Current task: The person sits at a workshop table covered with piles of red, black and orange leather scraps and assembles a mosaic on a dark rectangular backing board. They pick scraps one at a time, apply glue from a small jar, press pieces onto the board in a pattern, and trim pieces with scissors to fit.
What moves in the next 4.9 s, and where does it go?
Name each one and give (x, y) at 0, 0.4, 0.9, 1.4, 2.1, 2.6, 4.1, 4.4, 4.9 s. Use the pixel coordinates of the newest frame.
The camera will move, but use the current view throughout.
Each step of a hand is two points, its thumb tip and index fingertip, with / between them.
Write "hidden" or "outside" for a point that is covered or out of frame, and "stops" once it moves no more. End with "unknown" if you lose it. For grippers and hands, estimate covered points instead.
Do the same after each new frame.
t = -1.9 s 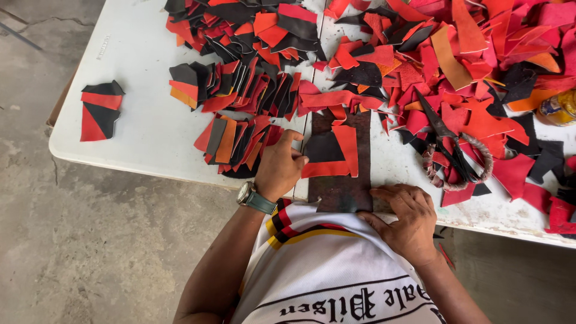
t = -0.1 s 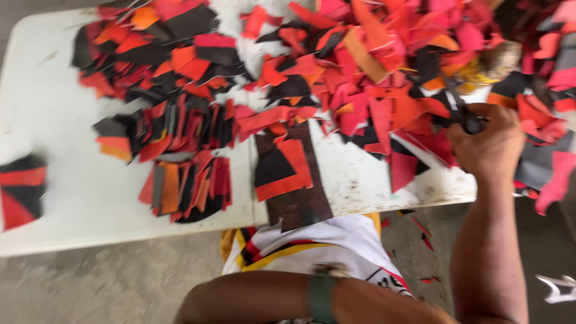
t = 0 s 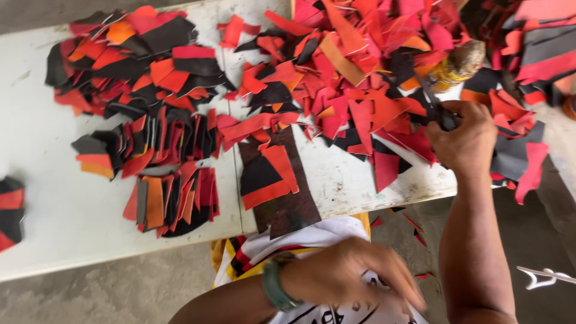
scissors with cloth-wrapped handles: (437, 107) (448, 100) (449, 89) (410, 94) (404, 114) stops
left hand: (404, 294)/(407, 289) (318, 188)/(333, 185) (345, 219)/(339, 225) (323, 227)/(321, 211) (316, 246)/(311, 238) (319, 245)/(312, 237) (255, 178)/(247, 169) (257, 179)/(240, 159) (258, 178)/(241, 156)
right hand: (436, 127)/(447, 113) (444, 118)/(455, 101) (442, 108)/(452, 93) (401, 110)/(410, 96) (362, 115)/(373, 112) (393, 108)/(396, 108) (324, 204)/(323, 184) stops

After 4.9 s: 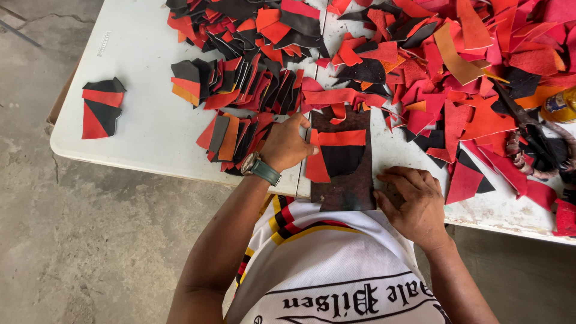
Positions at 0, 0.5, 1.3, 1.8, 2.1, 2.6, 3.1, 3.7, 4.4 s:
scissors with cloth-wrapped handles: (529, 129) (529, 129) (530, 131) outside (518, 160) (428, 168) (424, 173) (417, 167) (418, 171)
red and black leather patchwork piece: (334, 154) (347, 150) (334, 158) (339, 155) (364, 118) (376, 111) (376, 119) (374, 121) (376, 141)
left hand: (317, 151)/(307, 125) (348, 168)/(345, 153) (335, 153)/(352, 147) (349, 147)/(345, 130) (367, 104)/(375, 67) (390, 90)/(390, 78) (389, 98)/(361, 84) (399, 85)/(366, 92) (408, 109)/(397, 109)
right hand: (376, 195)/(382, 176) (388, 197)/(394, 186) (533, 151)/(548, 145) (549, 145)/(548, 144) (438, 188)/(455, 192) (388, 177)/(392, 172) (384, 179)/(393, 178) (385, 173)/(388, 186) (389, 175)/(388, 184)

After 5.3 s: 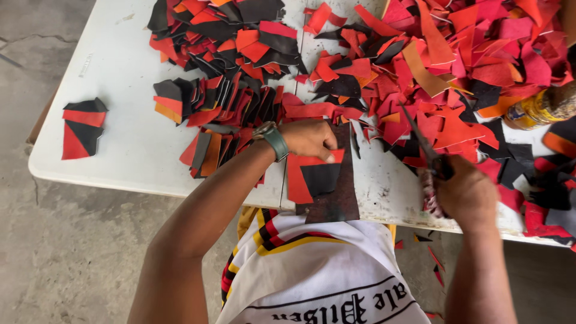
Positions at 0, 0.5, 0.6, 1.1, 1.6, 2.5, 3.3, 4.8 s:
scissors with cloth-wrapped handles: (432, 160) (449, 158) stops
left hand: (331, 163)/(318, 151) (329, 156)/(329, 147) (327, 155)/(325, 147) (322, 156)/(315, 141) (313, 153)/(304, 147) (332, 178)/(327, 168) (327, 184)/(323, 176) (332, 172)/(329, 158)
right hand: (432, 173)/(441, 173) (363, 147)/(370, 135) (360, 146)/(367, 138) (368, 145)/(366, 136) (460, 250)/(458, 230) (406, 183)/(411, 173) (397, 76)/(404, 54) (462, 82)/(498, 58)

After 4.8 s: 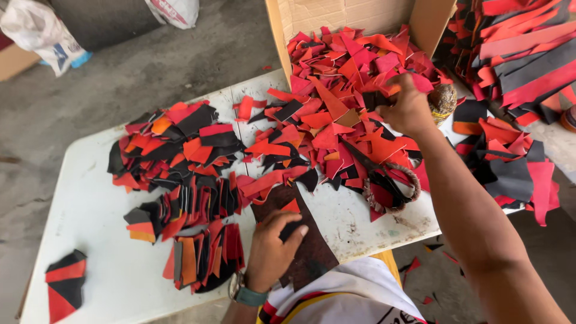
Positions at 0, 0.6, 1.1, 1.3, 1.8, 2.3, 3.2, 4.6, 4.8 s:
black leather strip: (378, 99) (330, 142) (305, 155) (298, 161) (311, 163) (322, 165) (319, 165) (376, 84) hidden
left hand: (304, 227)/(297, 216) (324, 150)/(325, 130) (287, 166)/(275, 143) (280, 171)/(257, 137) (288, 179)/(271, 150) (311, 194)/(304, 172) (311, 189)/(307, 172) (261, 188)/(257, 174) (257, 180)/(253, 165)
right hand: (377, 109)/(392, 82) (347, 166)/(334, 135) (326, 151)/(321, 149) (326, 161)/(320, 157) (337, 154)/(335, 148) (331, 154)/(345, 152) (326, 173)/(325, 155) (382, 94)/(385, 75) (340, 105)/(346, 97)

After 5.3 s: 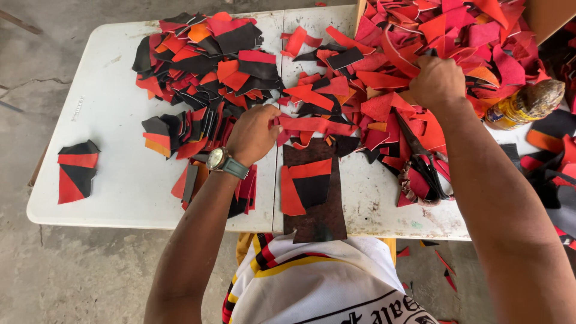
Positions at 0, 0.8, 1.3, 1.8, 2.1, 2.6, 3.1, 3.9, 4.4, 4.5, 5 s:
red triangular leather scrap: hidden (323, 62) (331, 77) (345, 93) (370, 108) (359, 162) (350, 185) (344, 180) (342, 176) (342, 176) (343, 182)
long red leather scrap: (399, 56) (432, 61) (419, 52) (427, 85) stops
left hand: (281, 128)/(278, 114) (331, 42)/(335, 50) (339, 58)/(342, 63) (344, 72)/(352, 76) (336, 121)/(335, 111) (322, 197)/(328, 170) (325, 198)/(340, 172) (325, 196)/(339, 172) (318, 195)/(336, 180) (320, 194)/(334, 182) (331, 189)/(337, 175)
right hand: (415, 75)/(415, 62) (440, 83)/(442, 72) (399, 100)/(388, 80) (373, 99)/(379, 70) (380, 114)/(380, 94) (358, 176)/(364, 169) (346, 204)/(349, 188) (338, 206)/(338, 198) (338, 204)/(336, 196) (339, 203)/(337, 196) (345, 218)/(345, 197)

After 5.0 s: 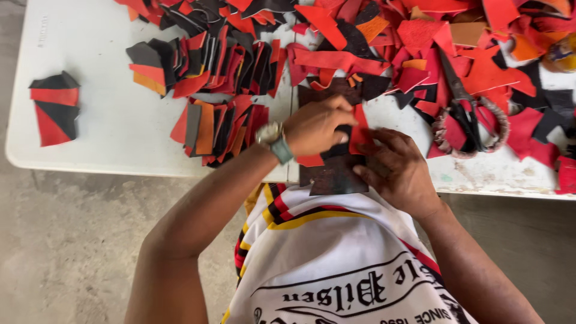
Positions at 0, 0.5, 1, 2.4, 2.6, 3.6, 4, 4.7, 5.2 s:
red and black leather patchwork piece: (326, 142) (327, 136) (326, 140) (323, 133) (316, 132) (320, 139) (344, 127) (366, 126) (248, 146)
red triangular leather scrap: (360, 131) (361, 131) (361, 130) (355, 136) (355, 136) (354, 133) (382, 110) (388, 107) hidden
left hand: (347, 138)/(354, 123) (332, 118)/(333, 108) (334, 115)/(339, 112) (338, 143)/(346, 127) (337, 149)/(347, 129) (331, 136)/(341, 107) (351, 108)/(346, 100) (349, 100)/(340, 96) (257, 129)/(248, 120)
right hand: (362, 169)/(365, 146) (354, 168)/(359, 148) (354, 155)/(357, 143) (388, 165)/(383, 151) (386, 165)/(382, 152) (358, 162)/(360, 148) (397, 121)/(395, 104) (398, 119)/(390, 108) (359, 149)/(362, 129)

